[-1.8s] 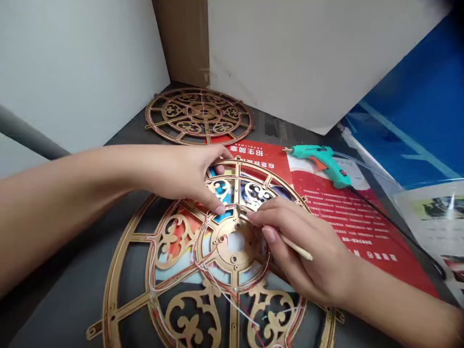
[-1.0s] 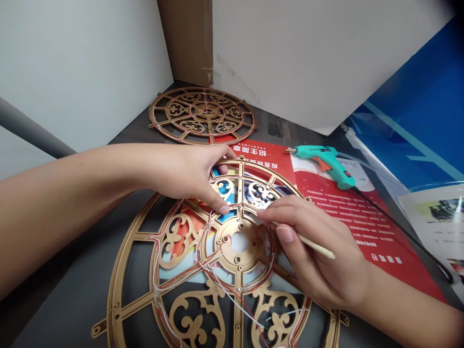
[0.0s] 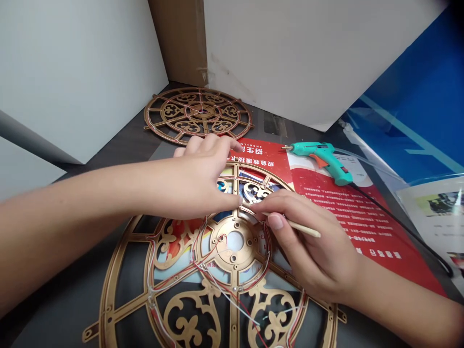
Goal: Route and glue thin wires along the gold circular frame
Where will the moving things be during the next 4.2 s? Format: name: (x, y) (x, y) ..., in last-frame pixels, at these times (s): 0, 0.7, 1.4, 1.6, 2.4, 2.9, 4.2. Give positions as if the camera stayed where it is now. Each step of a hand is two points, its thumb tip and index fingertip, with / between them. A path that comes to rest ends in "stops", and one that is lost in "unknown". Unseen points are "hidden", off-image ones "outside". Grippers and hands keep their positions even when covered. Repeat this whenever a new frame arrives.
thin wooden stick: (281, 220) (285, 210) (297, 205) (291, 211) (295, 209) (319, 208) (282, 204)
left hand: (243, 197)/(239, 152) (248, 201)/(250, 157) (243, 202)/(245, 165) unknown
right hand: (266, 217)/(251, 222) (268, 203)/(257, 218) (290, 196)/(275, 211) (281, 201)/(273, 222) (289, 197)/(274, 217) (309, 190)/(289, 214) (268, 193)/(265, 219)

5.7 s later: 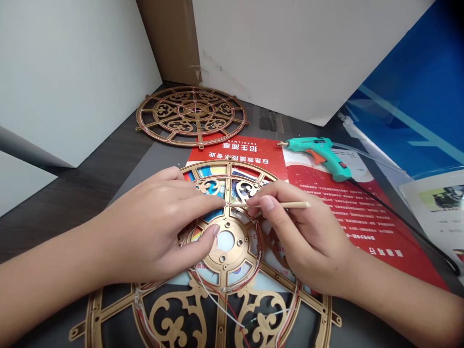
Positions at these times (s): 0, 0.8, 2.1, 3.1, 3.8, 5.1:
thin wooden stick: (268, 205) (272, 208) (265, 219) (267, 211) (267, 200) (267, 199)
left hand: (216, 224)/(227, 215) (216, 221)/(228, 214) (212, 212)/(228, 215) (212, 218)/(230, 215) (207, 215)/(225, 220) (207, 220)/(227, 218)
right hand: (255, 195)/(259, 223) (260, 198)/(261, 227) (248, 214)/(247, 231) (250, 204)/(250, 225) (255, 190)/(261, 222) (246, 192)/(253, 221)

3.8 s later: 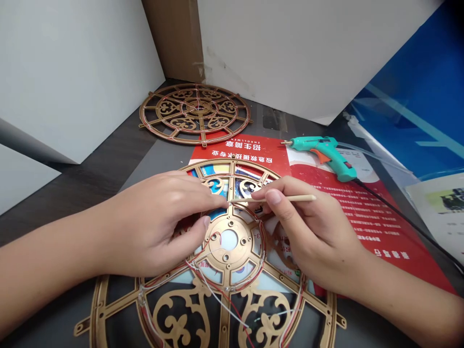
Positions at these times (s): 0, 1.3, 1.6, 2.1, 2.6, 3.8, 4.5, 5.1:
left hand: (211, 213)/(228, 219) (211, 218)/(230, 216) (212, 215)/(228, 220) (213, 218)/(230, 219) (209, 215)/(231, 221) (212, 222)/(235, 214) (213, 220)/(233, 216) (212, 224)/(232, 222)
right hand: (260, 188)/(265, 221) (251, 191)/(257, 220) (251, 190)/(257, 221) (256, 184)/(248, 204) (259, 190)/(254, 214) (256, 195)/(254, 216) (258, 197)/(250, 212) (254, 196)/(251, 217)

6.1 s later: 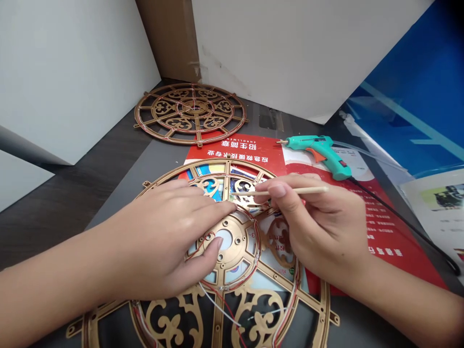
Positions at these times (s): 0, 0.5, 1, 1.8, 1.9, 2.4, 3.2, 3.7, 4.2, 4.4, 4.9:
thin wooden stick: (280, 192) (277, 195) (269, 204) (260, 241) (264, 223) (262, 221) (263, 218) (265, 213) (269, 206) stops
left hand: (218, 231)/(235, 214) (204, 212)/(232, 205) (208, 197)/(221, 194) (207, 202)/(217, 207) (206, 202)/(216, 206) (208, 202)/(217, 205) (210, 206)/(220, 209) (209, 211)/(220, 215) (201, 210)/(222, 213) (202, 211)/(221, 215) (209, 219)/(226, 220)
right hand: (260, 182)/(254, 209) (263, 181)/(260, 214) (252, 195)/(246, 213) (238, 230)/(241, 238) (246, 218)/(239, 227) (245, 216)/(238, 225) (247, 213)/(237, 221) (246, 209)/(236, 217) (254, 200)/(241, 213) (252, 199)/(240, 214) (250, 199)/(239, 216)

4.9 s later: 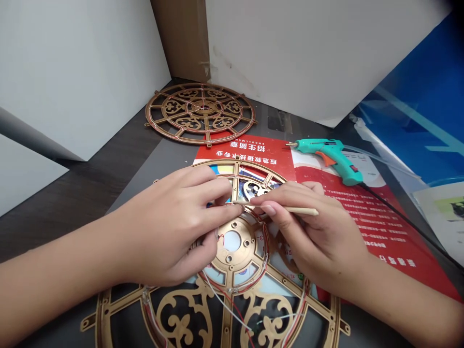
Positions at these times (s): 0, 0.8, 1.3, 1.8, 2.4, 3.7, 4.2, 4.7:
thin wooden stick: (280, 209) (299, 177) (282, 212) (275, 223) (273, 219) (284, 201) (272, 230) (282, 212)
left hand: (219, 219)/(235, 221) (222, 229)/(233, 224) (206, 183)/(216, 184) (212, 183)/(208, 195) (212, 199)/(227, 203) (213, 198)/(228, 204) (189, 156)/(198, 155) (185, 143)/(193, 143)
right hand: (261, 201)/(250, 217) (286, 154)/(271, 185) (269, 208)/(255, 213) (260, 218)/(249, 227) (255, 212)/(250, 228) (268, 195)/(256, 206) (261, 224)/(243, 224) (273, 219)/(253, 199)

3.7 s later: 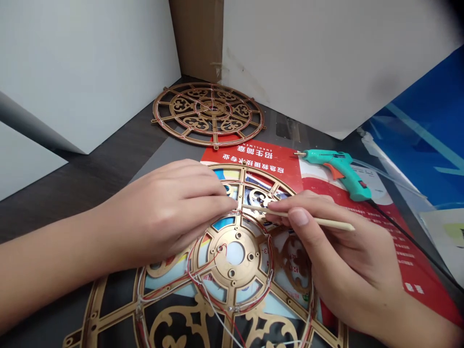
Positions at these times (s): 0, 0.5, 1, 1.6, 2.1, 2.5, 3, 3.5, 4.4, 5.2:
thin wooden stick: (298, 217) (282, 246) (295, 227) (290, 238) (283, 245) (284, 246) (295, 215) (303, 225) (291, 245) (277, 255)
left hand: (221, 206)/(234, 212) (198, 159)/(206, 157) (193, 144)/(201, 144) (192, 136)/(184, 153) (186, 139)/(182, 149) (193, 150)/(186, 159) (193, 151)/(186, 161) stops
right hand: (280, 208)/(266, 219) (269, 238)/(251, 237) (282, 234)/(264, 211) (272, 237)/(260, 234) (267, 240)/(260, 242) (266, 238)/(257, 241) (271, 217)/(263, 218) (274, 220)/(267, 226) (263, 236)/(250, 233) (258, 249)/(244, 237)

